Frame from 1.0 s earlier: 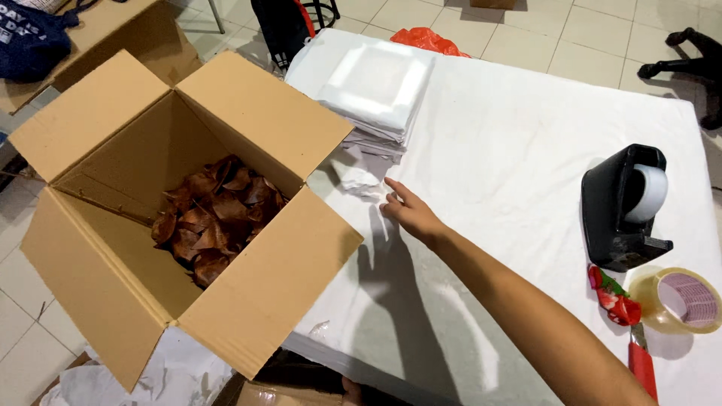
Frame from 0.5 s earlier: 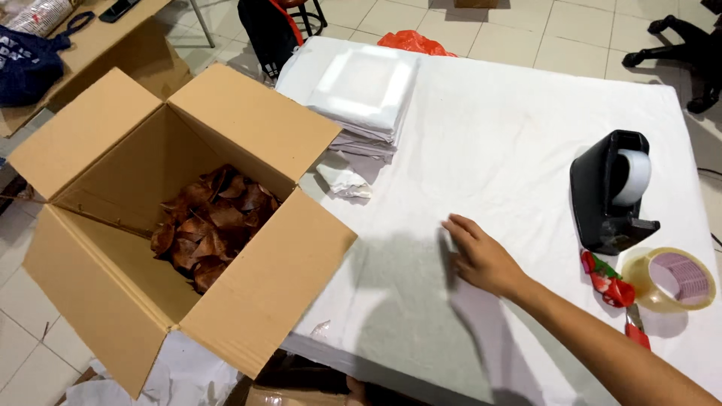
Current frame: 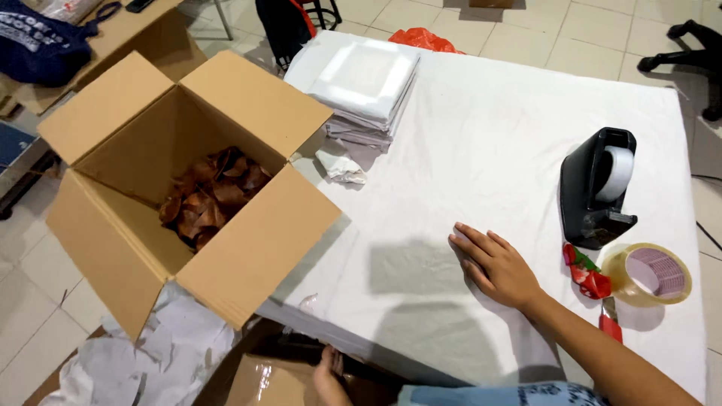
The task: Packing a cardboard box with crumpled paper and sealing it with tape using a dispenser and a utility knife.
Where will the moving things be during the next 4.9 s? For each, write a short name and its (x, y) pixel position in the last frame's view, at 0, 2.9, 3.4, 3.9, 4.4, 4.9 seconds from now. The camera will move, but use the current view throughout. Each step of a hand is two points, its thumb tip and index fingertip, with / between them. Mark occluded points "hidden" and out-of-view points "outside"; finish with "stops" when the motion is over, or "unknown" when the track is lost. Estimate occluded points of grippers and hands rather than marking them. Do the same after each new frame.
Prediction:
large open cardboard box with brown pieces inside: (190, 192) (190, 192) (190, 192) (190, 192) (210, 187) (219, 201)
right hand: (467, 262)/(450, 236) (470, 236)/(461, 219) (470, 238)/(463, 221) (468, 240)/(459, 221) stops

